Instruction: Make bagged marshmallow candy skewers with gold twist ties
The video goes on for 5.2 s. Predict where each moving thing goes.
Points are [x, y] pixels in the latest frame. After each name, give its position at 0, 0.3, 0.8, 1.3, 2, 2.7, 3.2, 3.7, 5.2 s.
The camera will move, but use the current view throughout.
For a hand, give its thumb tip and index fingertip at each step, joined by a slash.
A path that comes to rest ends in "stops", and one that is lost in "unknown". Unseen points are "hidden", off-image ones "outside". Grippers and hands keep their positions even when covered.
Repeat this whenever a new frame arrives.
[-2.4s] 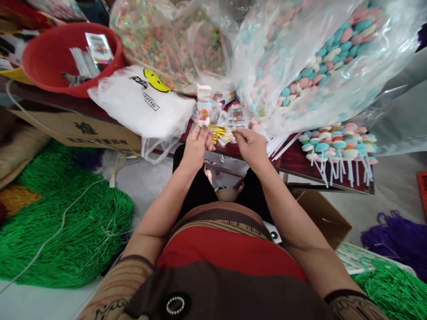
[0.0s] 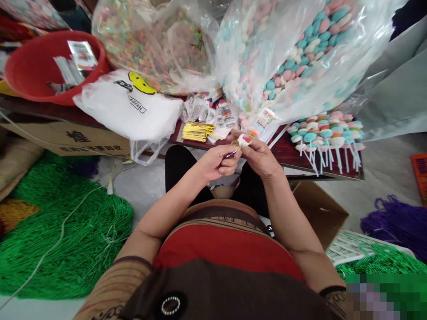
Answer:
bagged marshmallow skewer: [254, 130] [244, 120] [242, 114] [225, 124] [257, 146] hidden hidden hidden hidden
gold twist tie: [240, 148] [237, 137] [238, 135] hidden hidden hidden hidden hidden hidden
left hand: [240, 146]/[234, 158] [236, 134]/[236, 147] [242, 134]/[242, 121] [225, 121]/[242, 156] [264, 159]/[250, 173] [254, 163]/[256, 164] [240, 152]/[245, 153] [224, 111]/[223, 111] [243, 142]/[246, 131]
right hand: [240, 146]/[233, 143] [238, 135]/[237, 143] [237, 134]/[238, 141] [250, 130]/[247, 140] [271, 163]/[266, 168] [330, 174]/[322, 169] [305, 143]/[306, 149] unknown

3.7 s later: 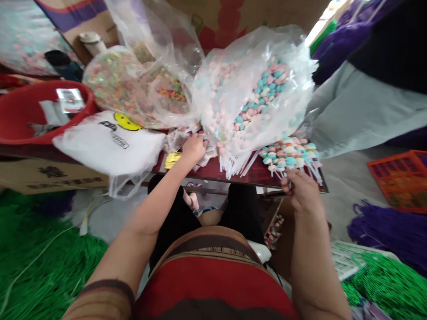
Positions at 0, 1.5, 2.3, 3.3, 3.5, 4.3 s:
marshmallow candy skewer: hidden [248, 146] [253, 152] [258, 152] [241, 152] [249, 154]
clear printed candy bag: hidden [227, 165] [228, 179] [220, 176] [226, 180] [225, 180]
left hand: [204, 142]/[204, 141] [220, 172]/[222, 162] [226, 179]/[217, 186] [205, 172]/[209, 175] [214, 177]/[215, 179] [219, 173]/[216, 176]

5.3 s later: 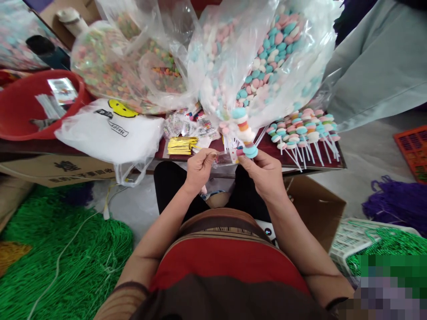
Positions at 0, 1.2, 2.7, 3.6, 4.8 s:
marshmallow candy skewer: [245, 133] [260, 156] [258, 165] [252, 166] [234, 150]
clear printed candy bag: [228, 156] [211, 156] [221, 162] [229, 167] [225, 134]
left hand: [216, 154]/[218, 157] [202, 150]/[202, 153] [211, 154]/[210, 158] [221, 159]/[220, 162] [231, 152]/[230, 142]
right hand: [237, 157]/[235, 154] [272, 175]/[268, 183] [282, 171]/[281, 172] [280, 170]/[276, 171] [250, 167]/[243, 164]

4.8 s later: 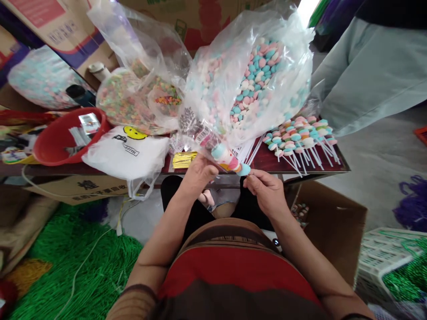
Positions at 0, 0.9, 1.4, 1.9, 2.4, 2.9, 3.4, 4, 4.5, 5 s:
marshmallow candy skewer: [230, 161] [221, 148] [213, 145] [215, 150] [212, 149] [214, 149] [250, 162] [233, 157] [173, 140] [176, 140]
clear printed candy bag: [217, 149] [218, 142] [210, 140] [212, 147] [209, 146] [213, 146] [251, 159] [235, 155] [173, 138] [176, 138]
left hand: [221, 164]/[223, 155] [210, 156]/[219, 137] [230, 161]/[233, 161] [238, 171]/[230, 186] [218, 158]/[224, 155] [226, 166]/[227, 175] [243, 181]/[238, 185] [223, 173]/[222, 177] [178, 150]/[180, 155] [180, 151]/[183, 156]
right hand: [245, 176]/[241, 174] [236, 177]/[230, 179] [231, 175]/[228, 184] [233, 176]/[228, 162] [230, 180]/[222, 170] [225, 180]/[227, 186] [234, 164]/[236, 163] [219, 161]/[223, 154] [199, 153]/[197, 155] [211, 146]/[209, 149]

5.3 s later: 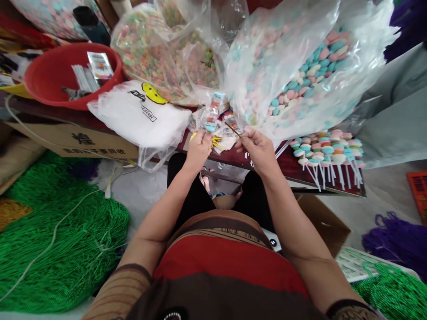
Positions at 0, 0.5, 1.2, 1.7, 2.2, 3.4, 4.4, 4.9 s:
marshmallow candy skewer: [213, 114] [236, 126] [255, 139] [253, 135] [252, 130] [234, 150] [300, 224] hidden
clear printed candy bag: [214, 111] [237, 123] [257, 137] [255, 132] [254, 127] [232, 148] [299, 227] hidden
gold twist tie: [233, 130] [236, 146] [242, 160] [244, 157] [242, 153] hidden hidden hidden
left hand: [214, 129]/[212, 139] [233, 138]/[227, 150] [241, 155]/[235, 168] [243, 147]/[240, 167] [241, 150]/[235, 163] [236, 147]/[235, 178] [240, 165]/[246, 163] [229, 127]/[223, 129]
right hand: [238, 135]/[241, 139] [240, 149]/[236, 150] [242, 157]/[239, 151] [245, 153]/[245, 163] [243, 150]/[243, 157] [245, 155]/[245, 160] [329, 189]/[321, 186] [298, 160]/[304, 158]

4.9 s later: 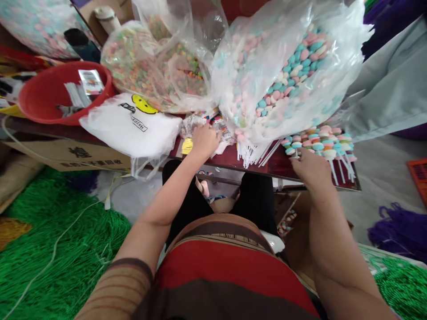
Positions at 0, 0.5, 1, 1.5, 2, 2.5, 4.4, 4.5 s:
marshmallow candy skewer: hidden [329, 146] [311, 147] [305, 140] [286, 137] [280, 134] [274, 139] hidden
clear printed candy bag: hidden hidden [230, 120] [260, 165] [251, 161] [249, 159] [240, 162] [235, 157]
left hand: [220, 131]/[215, 133] [213, 126]/[215, 128] [225, 126]/[219, 125] [239, 166]/[248, 167] [236, 162]/[242, 152] [236, 153]/[227, 156] [226, 151]/[220, 163] [222, 148]/[216, 162]
right hand: [290, 159]/[295, 157] [313, 157]/[313, 158] [292, 167]/[296, 164] [291, 163]/[282, 165] [267, 164]/[270, 166] [261, 159]/[266, 164] [255, 158]/[256, 173] unknown

